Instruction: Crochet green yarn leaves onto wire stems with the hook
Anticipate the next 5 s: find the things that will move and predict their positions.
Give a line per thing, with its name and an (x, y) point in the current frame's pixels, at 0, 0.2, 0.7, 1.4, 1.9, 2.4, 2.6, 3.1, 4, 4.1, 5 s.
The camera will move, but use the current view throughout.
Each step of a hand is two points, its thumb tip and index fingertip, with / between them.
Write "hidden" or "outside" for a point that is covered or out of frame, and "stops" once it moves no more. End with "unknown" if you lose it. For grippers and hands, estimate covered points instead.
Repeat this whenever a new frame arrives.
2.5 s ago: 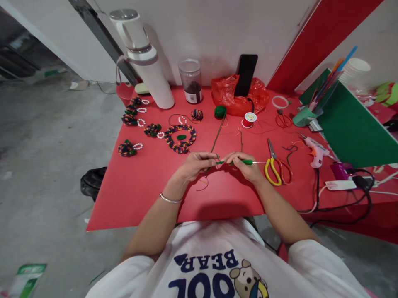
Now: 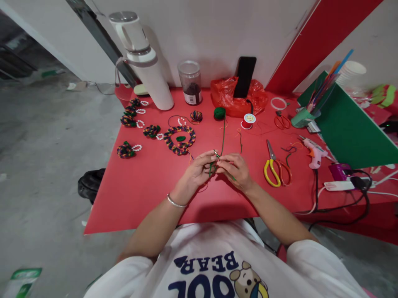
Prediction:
green-handled crochet hook: (229, 171) (236, 172) (244, 167) (238, 166) (230, 169) (232, 171) (236, 170) (240, 169) (240, 171) (241, 171) (244, 170)
right hand: (218, 171)/(215, 166) (221, 172)/(217, 168) (231, 165)/(227, 169) (226, 164)/(221, 162) (219, 165)/(216, 158) (221, 171)/(218, 161) (222, 172)/(219, 162) (226, 169)/(222, 161) (225, 172)/(222, 164) (226, 172)/(222, 164) (229, 174)/(225, 166)

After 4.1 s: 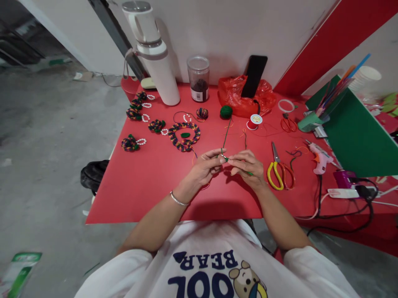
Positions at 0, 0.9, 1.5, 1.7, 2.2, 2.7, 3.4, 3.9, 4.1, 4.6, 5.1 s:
green-handled crochet hook: (246, 171) (249, 171) (251, 171) (252, 170) (256, 166) (255, 165) (254, 166) (254, 166) (254, 165) (250, 167) (246, 171)
right hand: (230, 172)/(227, 164) (233, 174)/(230, 165) (236, 176)/(231, 169) (238, 175)/(232, 170) (243, 164)/(236, 164) (243, 164)/(236, 164) (241, 164)/(235, 165) (241, 163)/(235, 166) (241, 163)/(235, 165) (238, 168)/(231, 165) (230, 167)/(227, 161)

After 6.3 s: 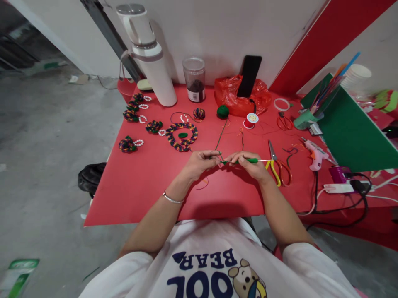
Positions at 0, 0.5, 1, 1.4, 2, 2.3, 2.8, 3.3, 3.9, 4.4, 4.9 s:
green-handled crochet hook: (248, 160) (244, 164) (234, 170) (242, 168) (248, 161) (241, 162) (243, 161) (244, 158) (243, 162) (248, 164) (255, 173)
green crocheted leaf on wire stem: (224, 162) (222, 160) (222, 154) (221, 159) (222, 160) (223, 157) (224, 158) (226, 157) (223, 155) (231, 152) (232, 159)
left hand: (223, 162)/(221, 155) (223, 159)/(219, 151) (223, 154)/(219, 146) (219, 159)/(218, 153) (221, 159)/(220, 153) (223, 158)/(221, 149) (225, 157)/(220, 148) (222, 156)/(220, 148) (225, 156)/(219, 144) (235, 152)/(230, 143) (233, 161)/(230, 150)
right hand: (238, 158)/(232, 164) (232, 162)/(227, 165) (222, 165)/(218, 158) (227, 169)/(222, 164) (239, 159)/(232, 162) (230, 161)/(225, 159) (234, 159)/(227, 157) (238, 155)/(230, 156) (230, 159)/(225, 157) (235, 161)/(231, 152) (236, 174)/(234, 166)

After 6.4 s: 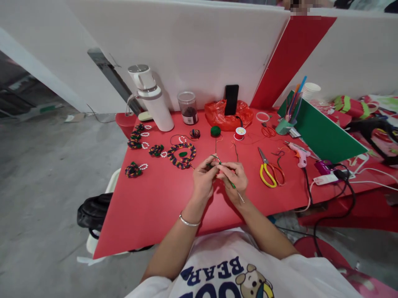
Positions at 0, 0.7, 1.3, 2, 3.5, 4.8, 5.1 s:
green-handled crochet hook: (231, 183) (244, 182) (251, 187) (245, 183) (249, 185) (246, 174) (244, 173)
green crocheted leaf on wire stem: (220, 164) (219, 172) (220, 176) (224, 172) (223, 171) (226, 174) (225, 169)
left hand: (222, 166)/(216, 157) (220, 174)/(220, 163) (220, 178)/(223, 167) (226, 174)/(223, 163) (225, 171)/(222, 160) (229, 174)/(228, 166) (226, 170)/(225, 162)
right hand: (220, 176)/(217, 167) (229, 185)/(224, 177) (234, 190)/(229, 183) (233, 182)/(227, 177) (230, 185)/(228, 177) (238, 175)/(231, 172) (235, 172)/(229, 170)

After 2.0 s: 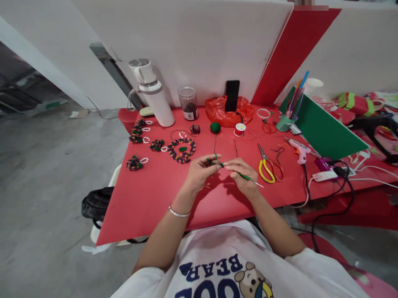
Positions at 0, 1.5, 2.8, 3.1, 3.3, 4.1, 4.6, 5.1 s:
green-handled crochet hook: (242, 175) (245, 177) (243, 168) (242, 166) (241, 166) (242, 161) (242, 160) (240, 164)
right hand: (230, 174)/(224, 170) (227, 178)/(225, 170) (235, 168)/(229, 166) (232, 166)/(227, 164) (231, 164)/(225, 164) (233, 161)/(227, 163) (231, 163)/(227, 166) (228, 165)/(224, 168)

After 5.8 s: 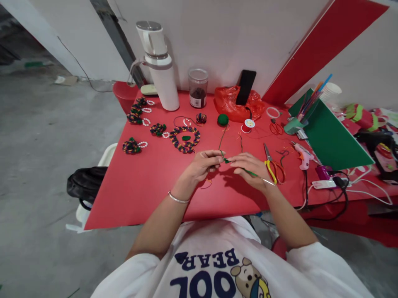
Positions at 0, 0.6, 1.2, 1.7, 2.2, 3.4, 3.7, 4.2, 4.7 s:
green-handled crochet hook: (249, 172) (244, 171) (235, 177) (250, 175) (258, 175) (254, 175) (256, 174) (239, 175) (250, 164)
green crocheted leaf on wire stem: (226, 161) (228, 163) (228, 159) (225, 161) (225, 166) (223, 164) (223, 169) (227, 159) (228, 163)
left hand: (226, 160)/(224, 155) (231, 163)/(230, 155) (231, 160)/(227, 150) (227, 162)/(226, 153) (225, 166)/(227, 158) (224, 165)/(226, 158) (221, 169)/(227, 163) (228, 160)/(227, 151) (229, 163)/(228, 158)
right hand: (234, 172)/(228, 168) (232, 168)/(228, 165) (226, 168)/(224, 161) (235, 175)/(230, 168) (240, 176)/(235, 172) (236, 177)/(231, 170) (241, 179)/(236, 174) (226, 169)/(224, 163) (240, 163)/(233, 163)

